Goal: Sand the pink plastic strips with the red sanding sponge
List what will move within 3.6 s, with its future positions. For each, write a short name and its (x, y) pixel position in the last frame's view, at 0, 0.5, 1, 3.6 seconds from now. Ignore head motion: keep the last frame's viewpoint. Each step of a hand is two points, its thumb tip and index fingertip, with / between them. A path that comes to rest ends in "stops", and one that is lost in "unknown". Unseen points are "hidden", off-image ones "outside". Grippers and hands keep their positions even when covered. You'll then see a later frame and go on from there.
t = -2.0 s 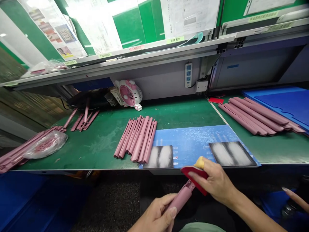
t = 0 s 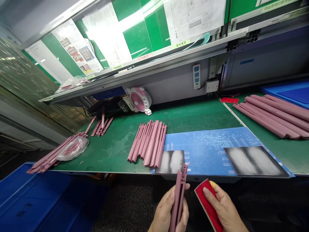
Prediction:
pink plastic strip: (179, 198) (179, 205) (181, 197) (198, 177)
red sanding sponge: (209, 204) (200, 206) (216, 173) (246, 210)
left hand: (173, 190)/(187, 185) (174, 193)/(188, 190) (178, 208)/(183, 186) (195, 181)/(211, 182)
right hand: (203, 189)/(201, 192) (194, 189)/(193, 195) (213, 178)/(216, 169) (241, 203)/(237, 195)

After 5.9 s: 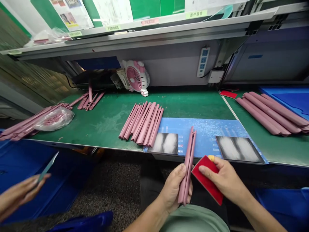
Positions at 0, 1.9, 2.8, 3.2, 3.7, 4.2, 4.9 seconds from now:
pink plastic strip: (187, 166) (174, 184) (180, 178) (178, 177) (175, 185) (177, 183) (171, 179)
red sanding sponge: (208, 179) (187, 177) (198, 175) (194, 180) (202, 180) (186, 167) (200, 177)
left hand: (184, 164)/(194, 169) (185, 193)/(183, 185) (186, 184)/(186, 171) (187, 187)/(182, 178) (174, 174)/(183, 181) (182, 186)/(183, 189) (170, 169)/(176, 177)
right hand: (199, 168)/(203, 171) (184, 170)/(187, 167) (190, 170)/(196, 172) (190, 165)/(193, 169) (198, 167)/(196, 165) (186, 158)/(188, 162) (197, 165)/(196, 165)

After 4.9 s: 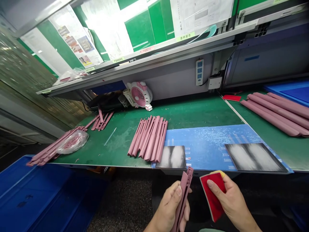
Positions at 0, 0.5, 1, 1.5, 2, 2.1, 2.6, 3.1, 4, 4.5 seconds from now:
pink plastic strip: (182, 198) (187, 199) (188, 211) (187, 212) (192, 208) (189, 203) (175, 201) (181, 210) (181, 215) (183, 214)
red sanding sponge: (214, 194) (215, 175) (205, 196) (220, 186) (211, 192) (216, 196) (212, 203) (197, 210) (202, 191) (204, 191)
left hand: (179, 187)/(188, 195) (188, 197)/(192, 202) (195, 221)/(197, 216) (192, 221)/(194, 209) (195, 215)/(191, 200) (194, 213)/(190, 198) (171, 196)/(185, 193) (179, 196)/(193, 204) (178, 191)/(195, 209) (180, 192)/(197, 209)
right hand: (208, 181)/(208, 180) (204, 173)/(209, 170) (198, 192)/(204, 196) (211, 181)/(212, 181) (203, 177)/(208, 180) (210, 176)/(210, 179) (204, 187)/(204, 192) (188, 190)/(192, 199) (195, 185)/(196, 177) (198, 182)/(198, 177)

